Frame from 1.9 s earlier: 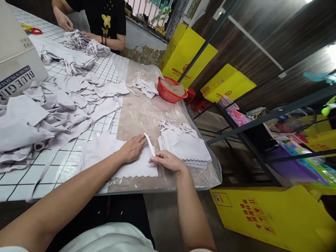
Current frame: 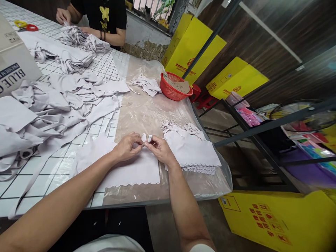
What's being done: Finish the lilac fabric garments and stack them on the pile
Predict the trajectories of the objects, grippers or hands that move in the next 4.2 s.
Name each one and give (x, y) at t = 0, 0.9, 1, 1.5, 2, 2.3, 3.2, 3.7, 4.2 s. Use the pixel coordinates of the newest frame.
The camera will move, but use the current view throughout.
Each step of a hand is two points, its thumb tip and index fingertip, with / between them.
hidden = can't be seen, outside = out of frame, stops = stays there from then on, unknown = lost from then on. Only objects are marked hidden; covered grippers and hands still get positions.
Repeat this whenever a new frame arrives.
lilac scalloped-edge camisole: (122, 168) (122, 170) (122, 170) (122, 170) (122, 170) (122, 171) (122, 170) (123, 170) (115, 165)
left hand: (142, 145)/(143, 149) (134, 155)/(132, 154) (135, 154)/(133, 154) (136, 153)/(134, 155) (136, 153)/(134, 156) (136, 153)/(135, 156) (137, 154)/(135, 154) (139, 152)/(141, 147) (111, 142)/(116, 144)
right hand: (144, 143)/(143, 144) (140, 146)/(141, 149) (139, 148)/(140, 150) (136, 149)/(136, 151) (138, 150)/(139, 153) (138, 151)/(140, 155) (143, 123)/(142, 129) (140, 121)/(144, 123) (100, 123)/(108, 125)

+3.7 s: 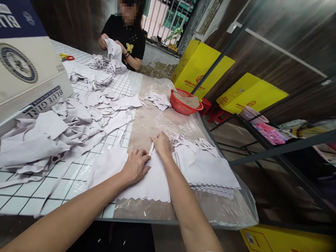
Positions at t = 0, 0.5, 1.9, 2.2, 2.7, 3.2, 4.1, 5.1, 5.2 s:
lilac scalloped-edge camisole: (131, 182) (124, 177) (116, 178) (120, 179) (123, 179) (122, 180) (123, 180) stops
left hand: (148, 165)/(150, 160) (123, 153)/(128, 155) (114, 153)/(124, 143) (115, 155)/(121, 149) (116, 166)/(118, 160) (118, 163)/(118, 162) (118, 162)/(116, 164) (113, 163)/(120, 158) (112, 161)/(124, 153)
right hand: (150, 134)/(154, 136) (114, 134)/(121, 136) (105, 185)/(110, 187) (118, 155)/(118, 157) (119, 155)/(120, 155) (121, 159)/(121, 160) (123, 161)/(121, 163) (123, 156)/(123, 153) (126, 162)/(124, 155)

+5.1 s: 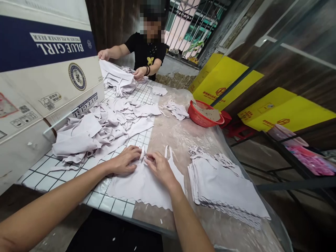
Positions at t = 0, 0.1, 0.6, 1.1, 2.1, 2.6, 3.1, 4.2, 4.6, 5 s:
lilac scalloped-edge camisole: (144, 184) (143, 183) (143, 182) (141, 181) (148, 182) (153, 203) (266, 128) (239, 198) (230, 192) (231, 191)
left hand: (133, 166)/(141, 162) (133, 164)/(144, 158) (138, 149)/(142, 150) (136, 135)/(138, 135) (122, 175)/(113, 174) unknown
right hand: (144, 161)/(143, 158) (146, 167)/(145, 160) (143, 175)/(143, 171) (142, 177)/(143, 171) (182, 200)/(185, 201) (197, 196)/(203, 197) (285, 137)/(296, 136) (270, 212)/(269, 210) (236, 180)/(232, 170) (230, 177)/(226, 168)

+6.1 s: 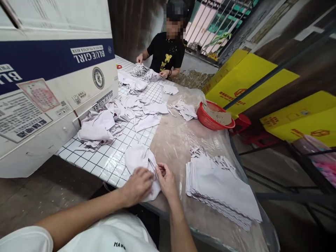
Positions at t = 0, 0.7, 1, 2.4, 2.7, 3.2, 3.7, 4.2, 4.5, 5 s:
lilac scalloped-edge camisole: (142, 165) (150, 176) (157, 170) (151, 157) (145, 152) (158, 132) (170, 131) (150, 161) (150, 163) (156, 164)
left hand: (151, 188)/(151, 184) (142, 162)/(142, 156) (145, 156)/(144, 160) (149, 125)/(145, 127) (133, 100)/(130, 103) (147, 80)/(144, 83) unknown
right hand: (156, 166)/(156, 165) (168, 165)/(168, 165) (177, 157)/(180, 155) (153, 182)/(155, 185) (171, 181)/(175, 187) (194, 146)/(200, 148) (202, 160)/(201, 160) (172, 192)/(170, 183) (176, 192)/(172, 186) (185, 169)/(179, 166)

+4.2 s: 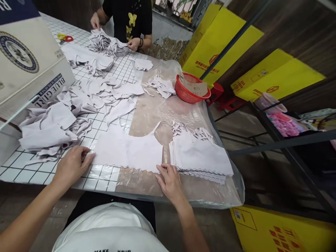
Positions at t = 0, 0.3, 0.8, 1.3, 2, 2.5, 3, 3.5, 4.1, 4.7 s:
left hand: (92, 154)/(88, 154) (94, 154)/(90, 158) (123, 155)/(125, 146) (154, 149)/(159, 144) (155, 149)/(159, 144) (154, 149)/(159, 144) (153, 149)/(162, 142) (149, 142)/(151, 140) (148, 138)/(148, 141) (149, 139)/(147, 143)
right hand: (158, 174)/(155, 166) (161, 174)/(157, 169) (166, 151)/(161, 149) (158, 126)/(159, 127) (159, 140)/(161, 145) (153, 147)/(155, 153) (163, 143)/(160, 144) (157, 136)/(156, 136) (150, 138)/(150, 140) (151, 139)/(150, 140)

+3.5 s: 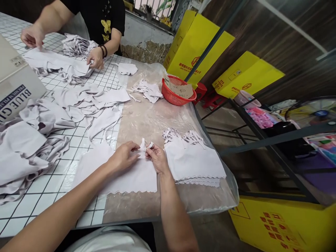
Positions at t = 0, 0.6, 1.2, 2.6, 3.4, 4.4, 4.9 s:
left hand: (138, 155)/(140, 152) (137, 151)/(136, 155) (138, 152)/(136, 156) (134, 160)/(134, 162) stops
right hand: (145, 148)/(146, 147) (138, 152)/(139, 152) (139, 152)/(140, 153) (139, 154)/(140, 156) (138, 158)/(139, 161) (139, 157)/(138, 158) (142, 159)/(139, 161)

